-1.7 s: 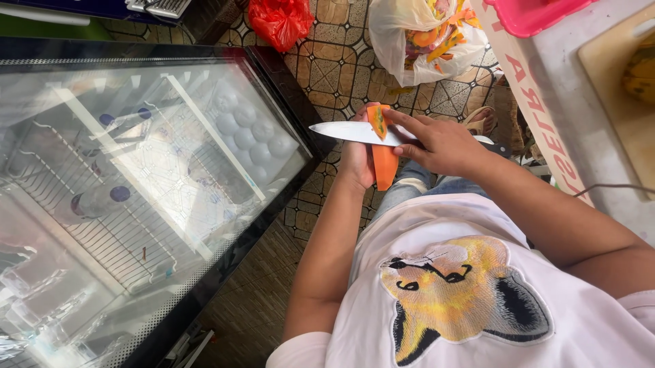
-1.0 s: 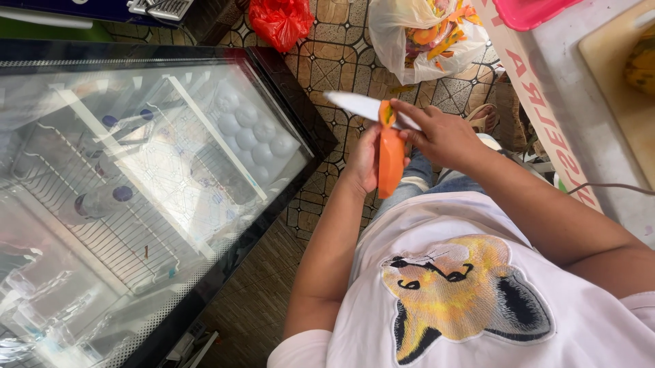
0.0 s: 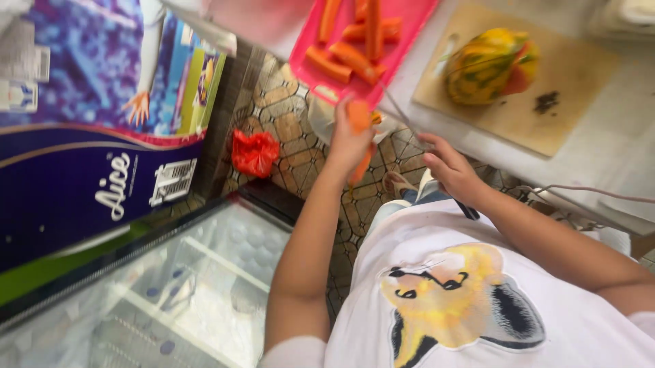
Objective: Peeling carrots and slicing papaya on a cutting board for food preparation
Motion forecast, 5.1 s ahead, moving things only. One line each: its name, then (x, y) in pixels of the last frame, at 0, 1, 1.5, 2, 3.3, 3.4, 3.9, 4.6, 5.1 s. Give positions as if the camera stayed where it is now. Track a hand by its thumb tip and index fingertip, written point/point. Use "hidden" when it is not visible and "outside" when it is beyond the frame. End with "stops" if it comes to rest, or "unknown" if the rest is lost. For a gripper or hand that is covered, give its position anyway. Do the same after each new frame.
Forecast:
kitchen knife with black handle: (421, 139) (529, 64) (525, 67) (530, 66) (373, 196) (361, 201) (341, 208) (339, 195) (339, 184)
peeled orange papaya slice: (359, 138) (368, 51) (368, 51) (368, 51) hidden hidden hidden hidden hidden
papaya wedge: hidden (476, 82) (478, 91) (472, 103) (354, 160) (351, 166) (336, 177) (336, 188) (337, 187)
cut green-yellow papaya: (491, 66) (470, 74) (466, 70) (469, 67) (490, 80) stops
left hand: (378, 135)/(352, 96) (498, 103)/(457, 73) (479, 100)/(456, 74) (475, 113)/(454, 101) (341, 156)/(361, 154) (337, 158)/(357, 157) (321, 174)/(327, 161) (322, 178)/(330, 166) (325, 176)/(332, 164)
right hand: (427, 155)/(419, 137) (516, 84)/(532, 51) (508, 91)/(527, 56) (511, 94)/(530, 59) (390, 206)/(374, 172) (380, 210)/(364, 179) (355, 219)/(345, 194) (354, 203)/(345, 190) (349, 194)/(344, 177)

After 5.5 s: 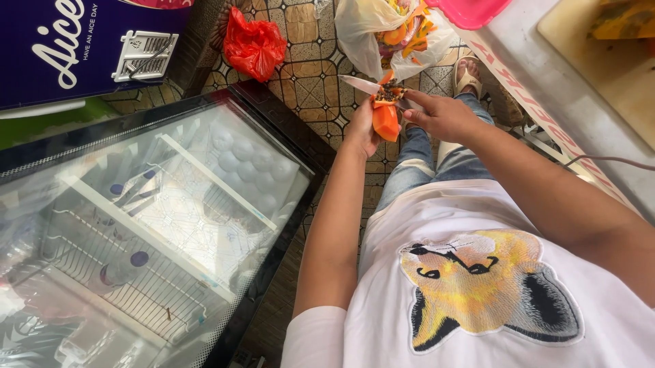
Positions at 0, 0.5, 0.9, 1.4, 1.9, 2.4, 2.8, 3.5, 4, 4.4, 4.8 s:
kitchen knife with black handle: (391, 95) (399, 71) (391, 82) (394, 91) (424, 111) (383, 149) (380, 157) (373, 144) (374, 128) (373, 128) (371, 117)
papaya wedge: (386, 109) (385, 110) (373, 115) (381, 129) (376, 135) (382, 115) (377, 121) (377, 123) (379, 129) (379, 134) (379, 144)
left hand: (374, 93)/(389, 95) (377, 92)/(385, 98) (363, 98)/(375, 90) (378, 104)/(400, 117) (371, 117)/(390, 117) (365, 85)/(381, 101) (371, 88)/(374, 99) (375, 94)/(360, 89) (368, 92)/(367, 88) (357, 97)/(369, 91) (365, 105)/(377, 100)
right hand: (404, 110)/(399, 92) (409, 84)/(408, 74) (409, 98)/(402, 84) (408, 105)/(401, 79) (430, 115)/(408, 102) (402, 166)/(390, 128) (399, 170)/(385, 132) (389, 164)/(380, 123) (393, 148)/(381, 116) (388, 144)/(376, 115) (384, 129)/(382, 117)

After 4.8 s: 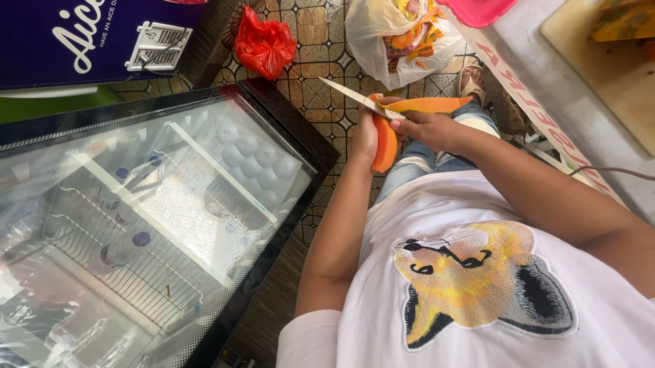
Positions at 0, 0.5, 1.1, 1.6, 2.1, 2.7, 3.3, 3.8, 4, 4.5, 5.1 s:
kitchen knife with black handle: (379, 108) (430, 115) (432, 61) (364, 158) (362, 145) (360, 126) (364, 108) (388, 112) (404, 112) (418, 79) (362, 156)
papaya wedge: (385, 137) (383, 128) (363, 150) (361, 125) (358, 116) (365, 123) (368, 132) (377, 148) (369, 162) (354, 163) (364, 134)
left hand: (373, 97)/(385, 94) (377, 97)/(383, 97) (358, 125)/(366, 120) (357, 102)/(363, 102) (350, 92)/(350, 86) (348, 90)/(349, 80) (350, 96)/(361, 85) (367, 117)/(385, 120) (358, 134)/(377, 124) (340, 135)/(357, 122) (341, 111)/(355, 99)
right hand: (391, 119)/(389, 109) (398, 85)/(395, 74) (415, 45)/(420, 57) (379, 166)/(362, 132) (382, 155)/(365, 120) (385, 141)/(370, 102) (384, 124)/(371, 88) (395, 118)/(386, 107) (405, 108)/(399, 111) (409, 63)/(415, 81) (374, 162)/(361, 131)

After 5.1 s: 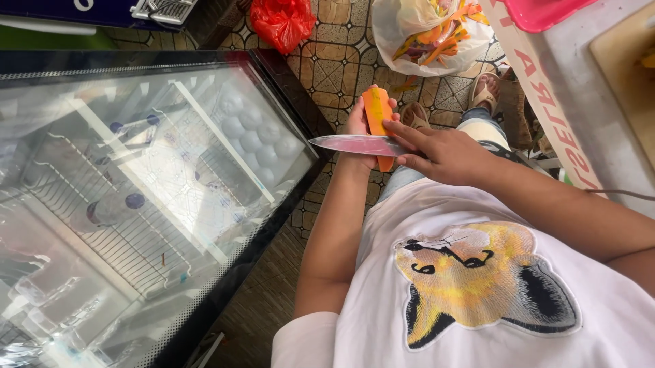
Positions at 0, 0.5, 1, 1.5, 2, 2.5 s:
kitchen knife with black handle: (383, 146) (382, 128) (382, 130) (385, 114) (427, 111) (442, 73)
papaya wedge: (380, 125) (384, 130) (382, 131) (389, 141) (391, 152) (368, 179)
left hand: (361, 97)/(377, 86) (365, 96)/(378, 85) (362, 98)/(378, 87) (371, 103)/(385, 96) (381, 119)/(399, 114) (359, 148)/(372, 143)
right hand: (396, 155)/(385, 120) (397, 140)/(387, 108) (397, 138)/(385, 106) (398, 127)/(387, 96) (416, 96)/(415, 89) (436, 45)/(436, 67)

